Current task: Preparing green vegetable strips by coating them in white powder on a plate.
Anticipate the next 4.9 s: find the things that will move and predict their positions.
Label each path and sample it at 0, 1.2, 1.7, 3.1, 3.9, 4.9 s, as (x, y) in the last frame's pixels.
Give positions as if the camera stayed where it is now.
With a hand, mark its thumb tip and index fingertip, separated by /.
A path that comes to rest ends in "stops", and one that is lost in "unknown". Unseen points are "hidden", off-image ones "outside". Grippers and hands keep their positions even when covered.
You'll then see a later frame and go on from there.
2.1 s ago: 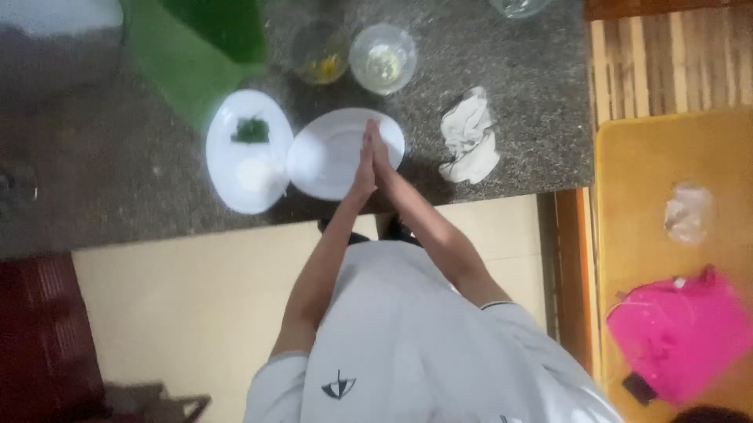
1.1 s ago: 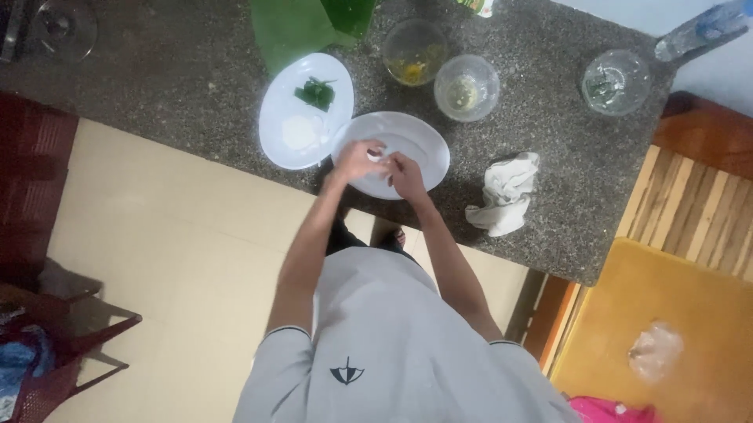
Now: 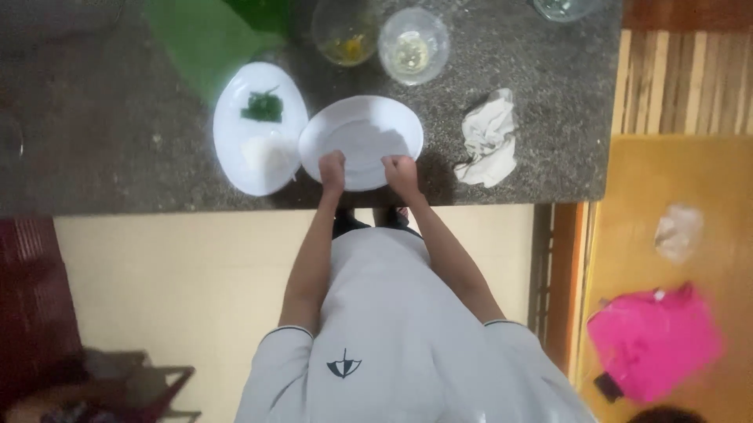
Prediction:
crumpled white cloth: (488, 140) (509, 125) (512, 121) (498, 121) stops
left hand: (339, 150)/(342, 163) (354, 168)/(351, 183) (345, 178)/(354, 191) (259, 186)/(264, 188) (259, 186)/(268, 191) (262, 186)/(273, 188)
right hand: (386, 156)/(387, 172) (531, 113)/(534, 125) (531, 101)/(559, 99) (312, 137)/(314, 143) (296, 140)/(293, 138) (280, 123)/(294, 124)

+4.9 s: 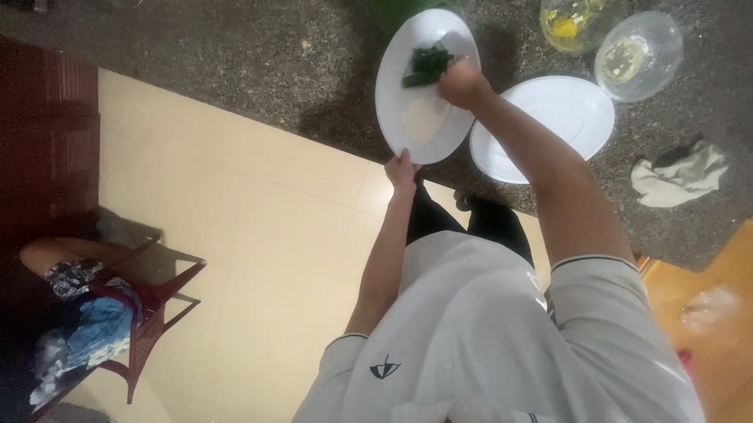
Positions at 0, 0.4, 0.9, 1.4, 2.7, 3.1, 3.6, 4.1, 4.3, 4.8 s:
small white plastic spoon: hidden hidden hidden hidden (485, 91) (486, 82) (472, 83) (458, 84) (452, 84) (463, 81)
right hand: (441, 85)/(455, 91) (457, 112)/(459, 117) (437, 116)/(453, 120) (446, 109)/(446, 107) (454, 105)/(457, 112) (445, 85)/(451, 92) (430, 96)/(433, 101) (428, 99)/(433, 106) (421, 103)/(426, 110) (437, 100)/(442, 103)

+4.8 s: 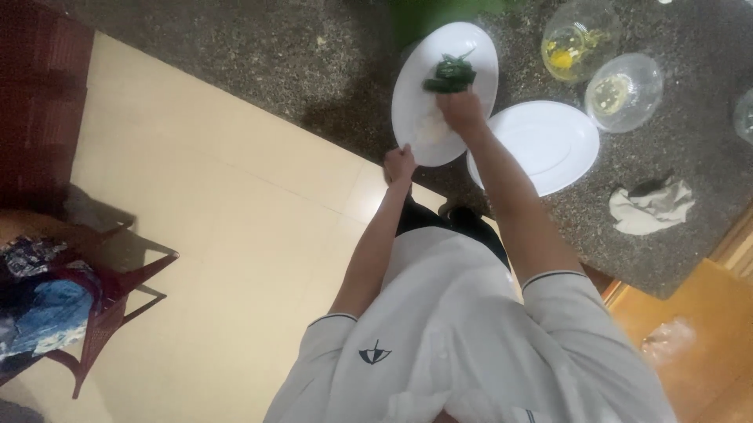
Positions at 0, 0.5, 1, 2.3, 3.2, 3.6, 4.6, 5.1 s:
right hand: (443, 106)/(448, 109) (434, 90)/(439, 102) (451, 118)/(452, 117) (446, 107)/(446, 106) (454, 100)/(454, 103) (461, 109)/(461, 108) (445, 131)/(442, 130) (440, 134)/(444, 133)

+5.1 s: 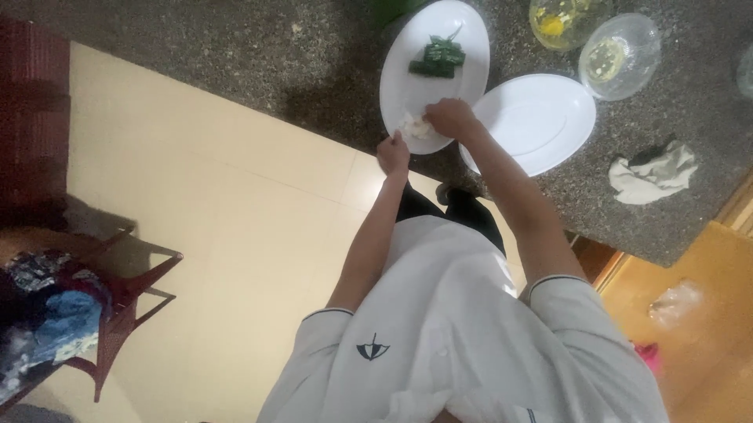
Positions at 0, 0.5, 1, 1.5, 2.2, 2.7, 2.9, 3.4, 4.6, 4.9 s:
small white plastic spoon: hidden hidden hidden hidden hidden hidden (437, 162) (435, 118) (425, 113) (426, 102)
left hand: (396, 132)/(404, 145) (398, 134)/(403, 150) (395, 143)/(388, 138) (390, 126)/(370, 118) (394, 120)/(388, 125) (393, 120)/(389, 125) stops
right hand: (431, 117)/(435, 116) (425, 128)/(437, 120) (432, 131)/(434, 134) (458, 140)/(460, 134) (446, 121)/(444, 115) (429, 128)/(432, 126) (418, 138)/(420, 125) (436, 129)/(437, 133) (402, 123)/(426, 125) (401, 118)/(429, 111)

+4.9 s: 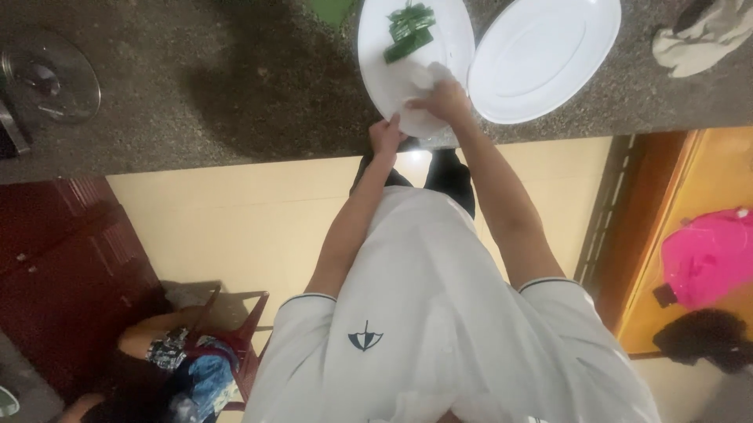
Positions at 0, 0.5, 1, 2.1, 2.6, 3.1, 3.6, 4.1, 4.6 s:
right hand: (407, 110)/(431, 87) (416, 94)/(432, 91) (423, 75)/(433, 86) (451, 119)/(444, 105) (453, 105)/(455, 101) (461, 116)/(462, 117) (439, 116)/(437, 123) (428, 112)/(439, 120) (424, 104)/(436, 104)

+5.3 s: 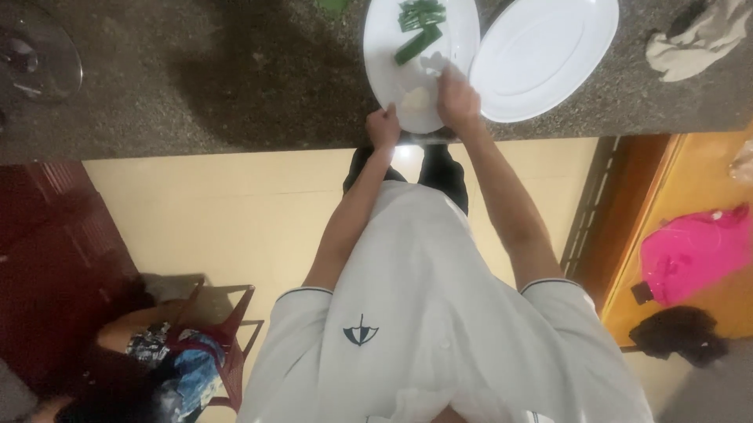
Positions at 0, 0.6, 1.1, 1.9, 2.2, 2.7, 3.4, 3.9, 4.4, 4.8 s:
small white plastic spoon: (433, 67) hidden hidden (428, 82) (428, 79) hidden hidden (466, 73) (442, 92) hidden
right hand: (442, 82)/(444, 67) (433, 109)/(434, 104) (421, 146)/(415, 112) (411, 103)/(434, 84) (412, 99)/(434, 82) (412, 112)/(435, 98) (415, 75)/(416, 71) (435, 93)/(433, 90) (458, 105)/(453, 95) (452, 113)/(452, 115)

